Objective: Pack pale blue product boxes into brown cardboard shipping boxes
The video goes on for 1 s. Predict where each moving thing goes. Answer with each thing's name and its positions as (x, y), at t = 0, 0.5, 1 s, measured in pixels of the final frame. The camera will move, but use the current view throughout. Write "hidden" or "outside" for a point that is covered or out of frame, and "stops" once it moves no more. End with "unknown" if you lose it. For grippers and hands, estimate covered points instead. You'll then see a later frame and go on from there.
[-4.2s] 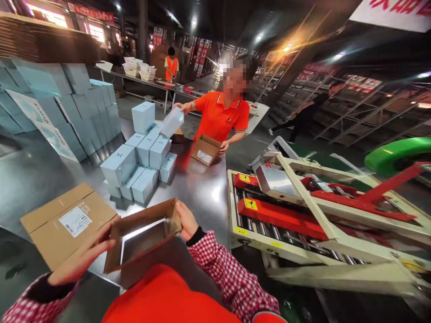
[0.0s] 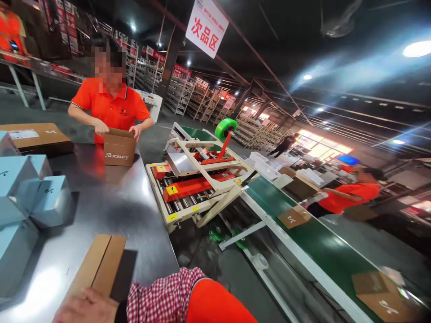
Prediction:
brown cardboard shipping box: hidden (145, 179) (166, 175)

